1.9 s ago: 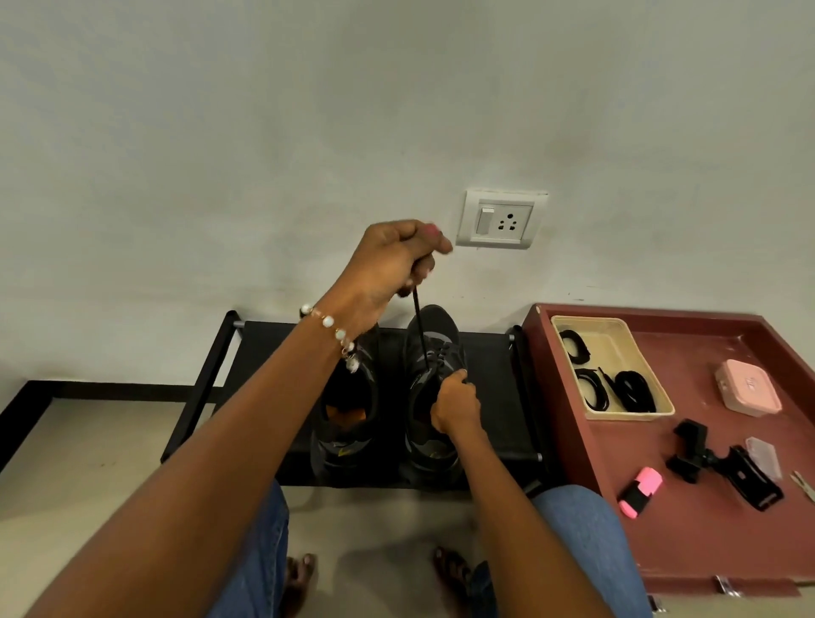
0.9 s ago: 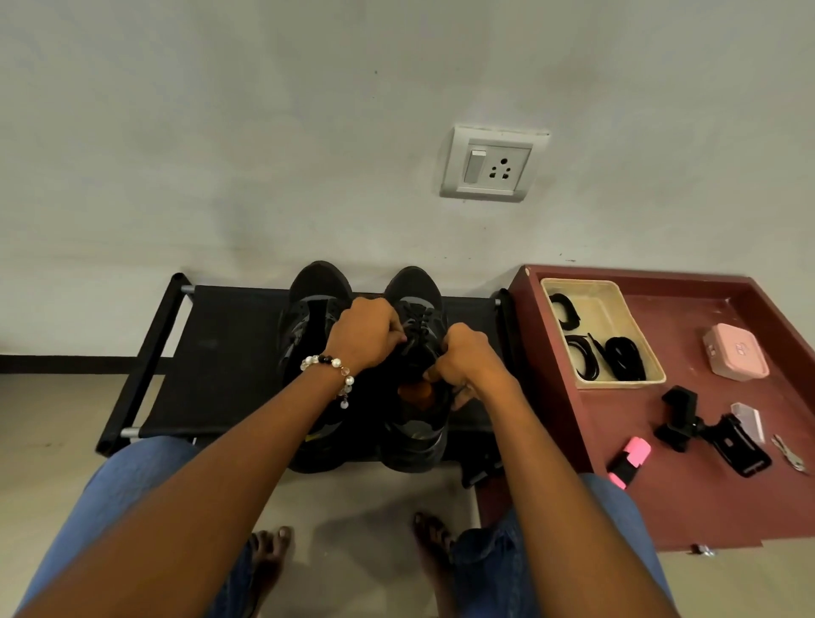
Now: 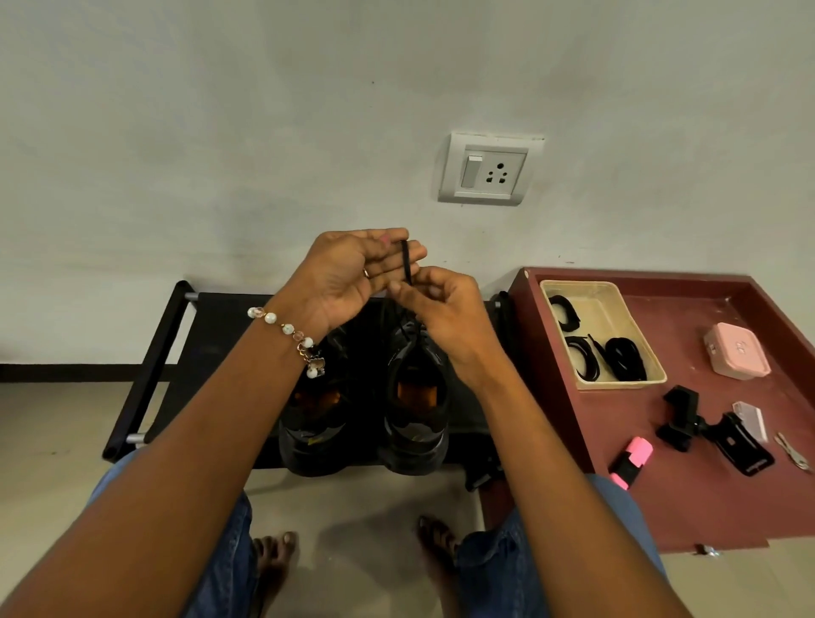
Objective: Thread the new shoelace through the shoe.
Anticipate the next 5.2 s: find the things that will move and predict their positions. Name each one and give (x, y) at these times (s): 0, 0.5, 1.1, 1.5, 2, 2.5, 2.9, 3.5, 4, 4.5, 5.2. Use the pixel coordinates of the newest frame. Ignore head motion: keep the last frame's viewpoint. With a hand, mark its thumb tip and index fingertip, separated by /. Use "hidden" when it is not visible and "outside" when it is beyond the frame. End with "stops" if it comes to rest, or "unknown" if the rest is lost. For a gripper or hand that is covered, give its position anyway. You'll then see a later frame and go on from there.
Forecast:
black shoelace: (407, 274) (430, 311) (413, 316) (425, 331) (428, 345) (435, 347) (435, 349) (436, 347) (437, 345) (450, 333) (453, 308)
left hand: (386, 248)/(408, 240) (388, 303)/(380, 280) (393, 309)/(390, 299) (423, 323)/(428, 318) (420, 340)/(412, 343) (425, 341)/(417, 346) (429, 344)/(418, 345) (422, 348)/(425, 351) (426, 344)/(431, 345) (427, 361)/(419, 340) (423, 365)/(394, 327)
right hand: (392, 287)/(391, 287) (456, 302)/(456, 313) (446, 318)/(431, 316) (431, 325)/(449, 311) (432, 358)/(438, 357) (437, 358)/(436, 355) (440, 352)/(433, 353) (441, 349)/(440, 351) (442, 343)/(441, 349) (475, 305)/(462, 308) (471, 273)/(460, 287)

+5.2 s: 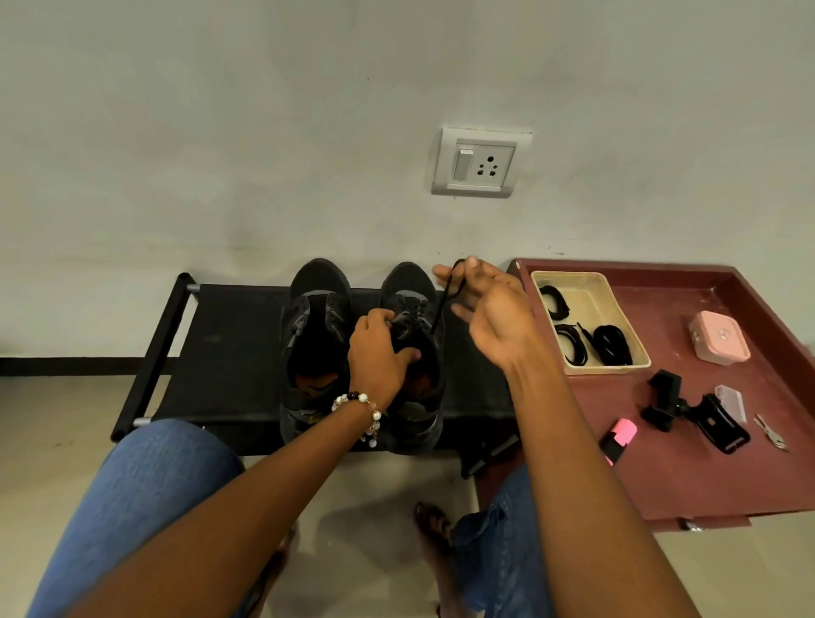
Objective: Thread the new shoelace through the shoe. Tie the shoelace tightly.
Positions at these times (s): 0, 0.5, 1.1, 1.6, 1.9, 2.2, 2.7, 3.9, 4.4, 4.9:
black shoelace: (446, 293) (467, 277) (476, 285) (419, 324) (418, 326) (415, 325) (416, 326) (458, 213) (457, 193) (459, 190)
left hand: (418, 350)/(390, 314) (406, 341)/(394, 331) (396, 335)/(395, 338) (391, 326)/(397, 335) (396, 324)/(387, 338) (374, 322)/(370, 338) (389, 326)/(379, 344) (478, 58)/(471, 27) (483, 34)/outside (485, 41)/outside
right hand: (463, 260)/(452, 272) (512, 145)/(487, 162) (521, 171)/(496, 193) (450, 333)/(456, 330) (438, 337)/(439, 341) (451, 338)/(461, 340) (447, 324)/(443, 329) (515, 14)/(514, 42) (503, 7)/(497, 10) outside/(499, 5)

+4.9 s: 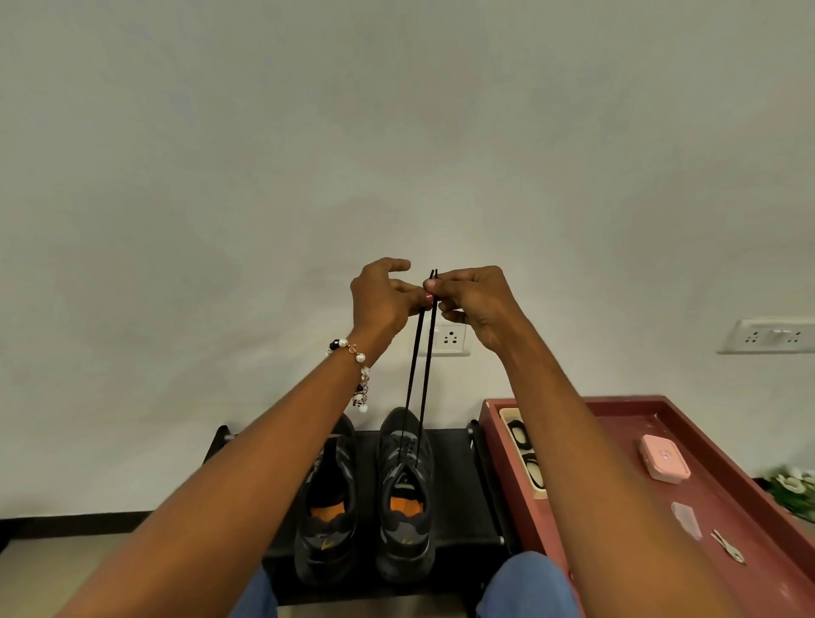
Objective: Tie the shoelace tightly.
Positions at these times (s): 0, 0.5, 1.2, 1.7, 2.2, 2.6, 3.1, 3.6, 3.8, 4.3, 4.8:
black shoelace: (419, 370) (420, 369) (417, 368) (417, 371) (420, 377) (417, 375) (413, 365) (404, 389) (405, 392) (402, 428) (401, 451)
left hand: (424, 301)/(405, 268) (429, 295)/(424, 289) (437, 296)/(431, 292) (428, 306)/(435, 297) (426, 314)/(411, 297) (424, 309)/(423, 314) (392, 309)/(396, 306) (366, 372)/(356, 378) (353, 349)/(359, 367) (371, 379)/(382, 388) (365, 428)/(372, 438)
right hand: (427, 287)/(429, 288) (438, 284)/(440, 286) (440, 283)/(440, 281) (435, 300)/(430, 305) (438, 326)/(433, 303) (433, 316)/(428, 305) (445, 314)/(447, 311) (458, 386)/(457, 383) (465, 377)/(454, 386) (450, 379)/(440, 380) (438, 442)/(433, 447)

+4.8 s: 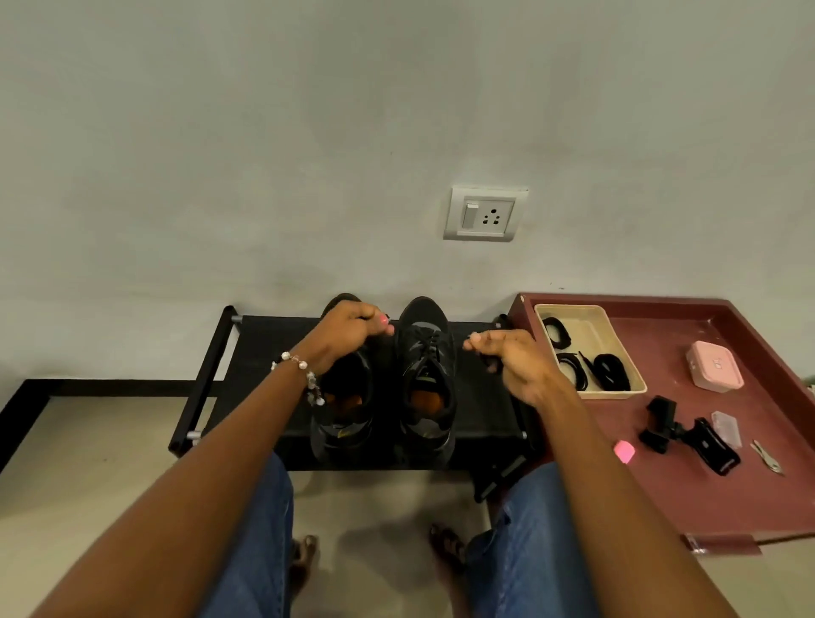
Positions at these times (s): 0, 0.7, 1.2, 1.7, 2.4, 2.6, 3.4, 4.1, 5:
left hand: (385, 319)/(393, 331) (397, 333)/(400, 344) (406, 334)/(385, 352) (418, 359)/(415, 359) (413, 346)/(411, 362) (421, 331)/(428, 342) (426, 332)/(427, 330) (434, 338)/(427, 329) (430, 343)/(431, 339)
right hand: (470, 339)/(463, 344) (471, 335)/(468, 344) (454, 357)/(473, 376) (440, 363)/(445, 365) (449, 369)/(447, 377) (448, 343)/(450, 355) (442, 333)/(448, 331) (435, 339)/(425, 332) (434, 333)/(432, 332)

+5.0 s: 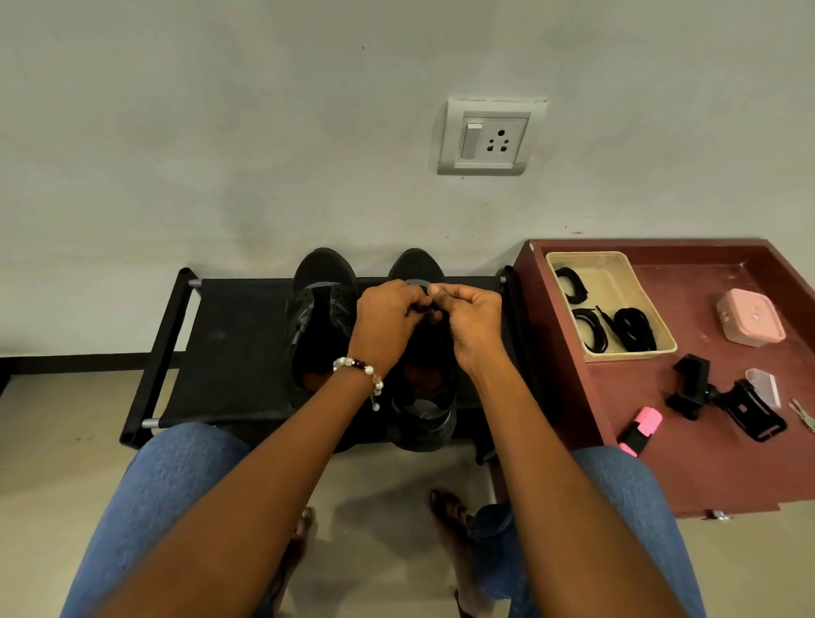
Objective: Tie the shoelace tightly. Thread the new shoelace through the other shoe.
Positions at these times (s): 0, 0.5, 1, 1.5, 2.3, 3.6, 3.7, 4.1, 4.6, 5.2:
black shoelace: (633, 329) (633, 329) (633, 329) (633, 329) (633, 329) (627, 318) (634, 313) (613, 256) (404, 272) (350, 282)
left hand: (424, 305)/(426, 300) (422, 299)/(426, 316) (419, 297)/(418, 309) (382, 301)/(376, 311) (407, 344)/(400, 335) (567, 316)/(578, 315) (568, 317)/(578, 315) (532, 285)/(544, 282) (370, 264)/(365, 246) (312, 252)/(305, 244)
right hand: (429, 292)/(427, 290) (437, 314)/(428, 293) (425, 303)/(424, 296) (463, 330)/(468, 333) (438, 358)/(430, 332) (639, 335)/(634, 328) (640, 330)/(641, 323) (599, 268)/(610, 261) (403, 293)/(424, 270) (361, 281)/(368, 276)

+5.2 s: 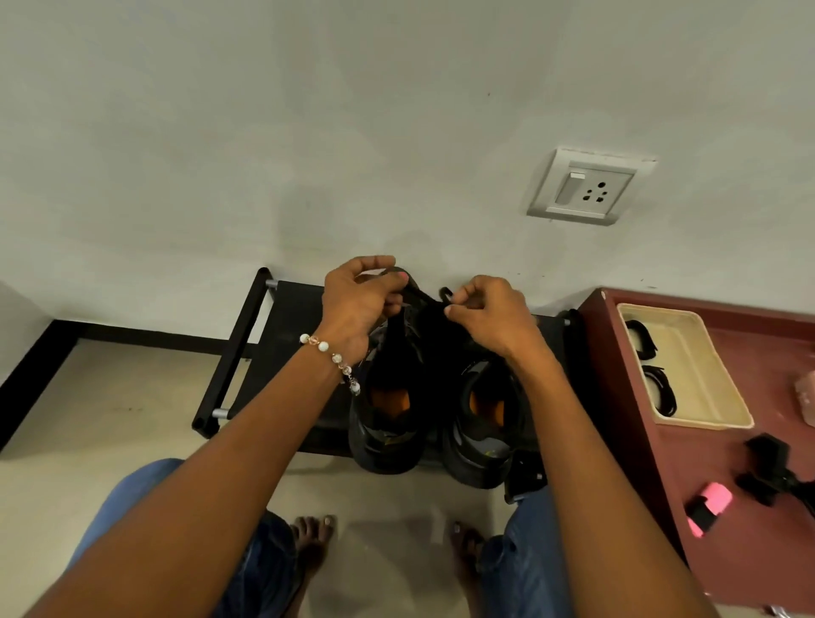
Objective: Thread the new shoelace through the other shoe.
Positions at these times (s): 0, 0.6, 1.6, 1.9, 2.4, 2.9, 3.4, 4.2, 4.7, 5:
black shoelace: (439, 312) (413, 310) (383, 317) (382, 316) (379, 312) (381, 311) (374, 285) (367, 290) (335, 207) (345, 310)
left hand: (405, 277)/(398, 268) (399, 277)/(394, 281) (384, 331)/(375, 307) (387, 324)/(383, 314) (370, 304)/(370, 301) (372, 294)/(372, 300) (361, 246)/(372, 261) (373, 276)/(369, 277) (306, 148)/(322, 171) (356, 280)/(325, 279)
right hand: (444, 310)/(451, 306) (396, 290)/(395, 290) (387, 310)/(382, 314) (389, 312)/(377, 313) (395, 313)/(383, 310) (397, 312)/(386, 313) (396, 313)/(390, 315) (395, 311)/(391, 314) (395, 312)/(392, 315) (389, 313)/(404, 315)

